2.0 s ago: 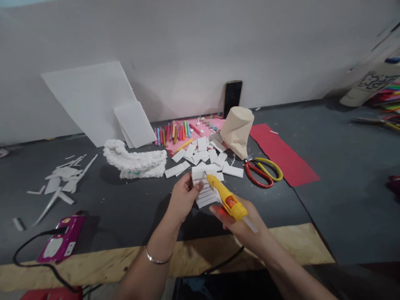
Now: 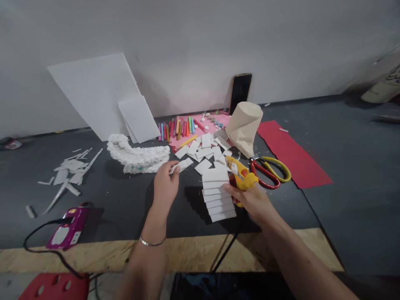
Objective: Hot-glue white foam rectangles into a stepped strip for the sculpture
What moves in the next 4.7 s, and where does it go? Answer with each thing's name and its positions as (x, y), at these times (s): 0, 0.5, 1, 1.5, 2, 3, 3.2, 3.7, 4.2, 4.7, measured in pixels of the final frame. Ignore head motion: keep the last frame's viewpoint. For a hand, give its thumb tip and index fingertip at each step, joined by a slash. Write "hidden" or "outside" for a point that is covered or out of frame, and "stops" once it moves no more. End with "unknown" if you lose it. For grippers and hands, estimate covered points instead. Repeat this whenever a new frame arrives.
yellow hot glue gun: (242, 175) (243, 176) (242, 177) (234, 179) (231, 181) (235, 180) (234, 180) (232, 182) stops
stepped white foam strip: (217, 196) (218, 196) (218, 197) (216, 204) stops
white foam rectangle: (175, 168) (175, 166) (183, 171) (196, 175) (204, 181) (190, 167) (198, 174) (204, 182) stops
left hand: (181, 166)/(181, 164) (176, 169)/(175, 166) (183, 162)/(191, 165) (195, 171)/(189, 174) (204, 174)/(198, 180) (189, 169)/(189, 160) (197, 174)/(194, 170) (203, 176)/(199, 178) (204, 176)/(198, 180) (205, 176)/(197, 181)

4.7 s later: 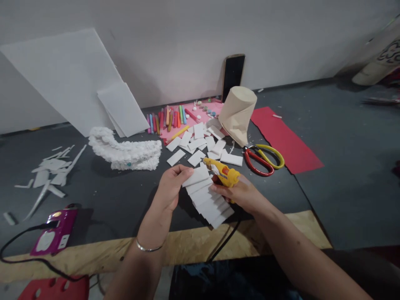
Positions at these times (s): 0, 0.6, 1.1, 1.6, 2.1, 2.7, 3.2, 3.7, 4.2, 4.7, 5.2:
yellow hot glue gun: (224, 174) (225, 174) (225, 174) (225, 174) (226, 174) (227, 173) (229, 171) (237, 166) (226, 182) (247, 164) (234, 163)
stepped white foam strip: (209, 197) (209, 197) (209, 197) (209, 197) (208, 196) (208, 196) (208, 190) (205, 189) (206, 188) stops
white foam rectangle: (196, 176) (196, 176) (196, 175) (196, 176) (196, 175) (197, 174) (199, 167) (196, 166) (200, 165) (203, 165) (205, 168)
left hand: (197, 169)/(189, 175) (197, 168)/(189, 175) (197, 168)/(189, 175) (197, 169)/(189, 175) (197, 168)/(190, 175) (197, 168)/(191, 173) (196, 166)/(200, 165) (196, 166)/(195, 167) (202, 173)/(197, 167) (203, 173)/(199, 164) (203, 170)/(204, 167)
right hand: (208, 186)/(213, 184) (208, 186)/(213, 185) (208, 186)/(213, 184) (208, 186)/(213, 184) (209, 185)/(213, 184) (209, 185)/(213, 183) (211, 179)/(217, 178) (221, 167)/(221, 170) (211, 189)/(213, 197) (223, 170)/(229, 175) (213, 168)/(221, 170)

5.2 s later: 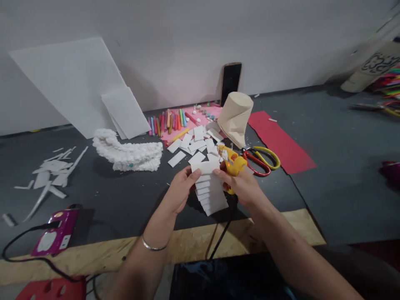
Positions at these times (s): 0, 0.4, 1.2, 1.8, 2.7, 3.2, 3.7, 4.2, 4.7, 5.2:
yellow hot glue gun: (233, 163) (231, 164) (244, 161) (214, 191) (215, 191) (224, 190) (230, 187) (217, 191) (214, 190) (230, 187)
stepped white foam strip: (209, 188) (208, 189) (205, 183) (201, 179) stops
white foam rectangle: (206, 167) (204, 167) (200, 163) stops
right hand: (213, 168)/(221, 170) (211, 168)/(219, 170) (226, 165)/(227, 169) (201, 199)/(209, 204) (199, 202)/(211, 207) (206, 199)/(215, 204) (211, 198)/(218, 201) (201, 201)/(211, 206) (199, 202)/(210, 205) (212, 196)/(219, 201)

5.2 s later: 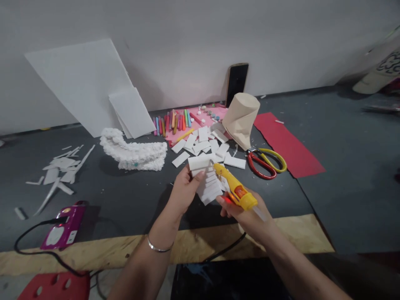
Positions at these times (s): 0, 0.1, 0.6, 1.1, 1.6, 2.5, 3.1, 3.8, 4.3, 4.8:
yellow hot glue gun: (235, 188) (235, 188) (222, 193) (218, 192) (236, 188) (217, 191) (235, 185) (242, 173) (246, 166) (242, 166)
stepped white foam strip: (206, 180) (207, 180) (205, 180) (204, 179) (205, 179) (204, 179) (205, 179) (216, 189) (222, 187) (221, 190)
white foam rectangle: (202, 162) (202, 162) (202, 162) (202, 162) (201, 161) (202, 162) (200, 161) (208, 161) (213, 161) (207, 167)
left hand: (207, 171)/(204, 164) (206, 171)/(204, 164) (207, 172)/(205, 164) (207, 173)/(205, 165) (207, 171)/(203, 164) (207, 173)/(204, 164) (205, 170)/(203, 162) (211, 173)/(208, 164) (178, 163)/(178, 156) (179, 160)/(178, 157)
right hand: (216, 198)/(223, 202) (217, 197)/(223, 202) (207, 203)/(216, 207) (204, 201)/(212, 205) (219, 199)/(226, 202) (204, 200)/(213, 204) (219, 193)/(225, 197) unknown

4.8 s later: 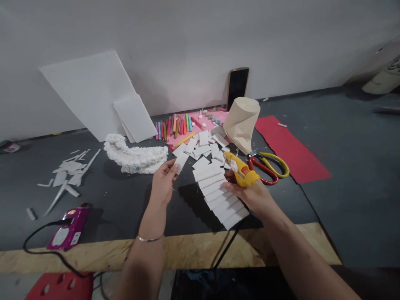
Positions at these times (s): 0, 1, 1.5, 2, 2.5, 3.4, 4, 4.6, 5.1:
yellow hot glue gun: (242, 172) (234, 175) (234, 176) (234, 176) (234, 177) (234, 177) (234, 177) (239, 174) (242, 172)
white foam rectangle: (181, 162) (196, 177) (197, 178) (197, 178) (197, 178) (197, 178) (197, 178) (201, 169) (202, 167)
left hand: (179, 164)/(178, 161) (195, 171)/(190, 178) (196, 171)/(189, 178) (197, 172)/(190, 179) (197, 173)/(191, 179) (197, 173)/(191, 179) (197, 173)/(191, 179) (194, 168)/(204, 170) (192, 166)/(203, 169)
right hand: (222, 183)/(226, 177) (218, 189)/(222, 183) (217, 189)/(222, 184) (217, 190)/(222, 185) (217, 191)/(222, 185) (217, 191)/(221, 186) (217, 192)/(222, 186) (219, 186)/(224, 181) unknown

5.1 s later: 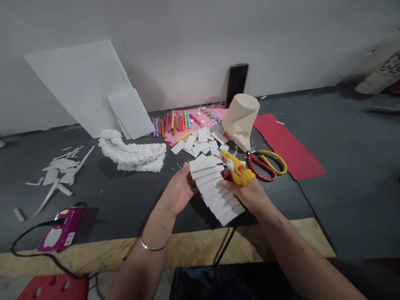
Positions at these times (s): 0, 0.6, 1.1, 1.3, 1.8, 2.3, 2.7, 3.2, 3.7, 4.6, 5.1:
yellow hot glue gun: (242, 169) (245, 166) (247, 165) (248, 165) (247, 165) (234, 170) (232, 171) (233, 170) (235, 170) (240, 167) (247, 165)
stepped white foam strip: (216, 190) (217, 182) (217, 187) (218, 187) (217, 188) (193, 166) (199, 169) (205, 174) (210, 176) (216, 183) (218, 186)
white foam rectangle: (202, 163) (210, 153) (219, 158) (222, 160) (222, 160) (184, 143) (192, 144) (201, 147) (209, 150) (220, 156) (223, 160)
left hand: (192, 163)/(202, 166) (214, 181)/(212, 175) (217, 186)/(214, 181) (218, 186)/(215, 180) (219, 184)/(216, 180) (189, 162)/(189, 159) (195, 165)/(195, 161) (202, 169)/(202, 164) (208, 173)/(209, 167) (216, 179)/(215, 173) (220, 183)/(218, 178)

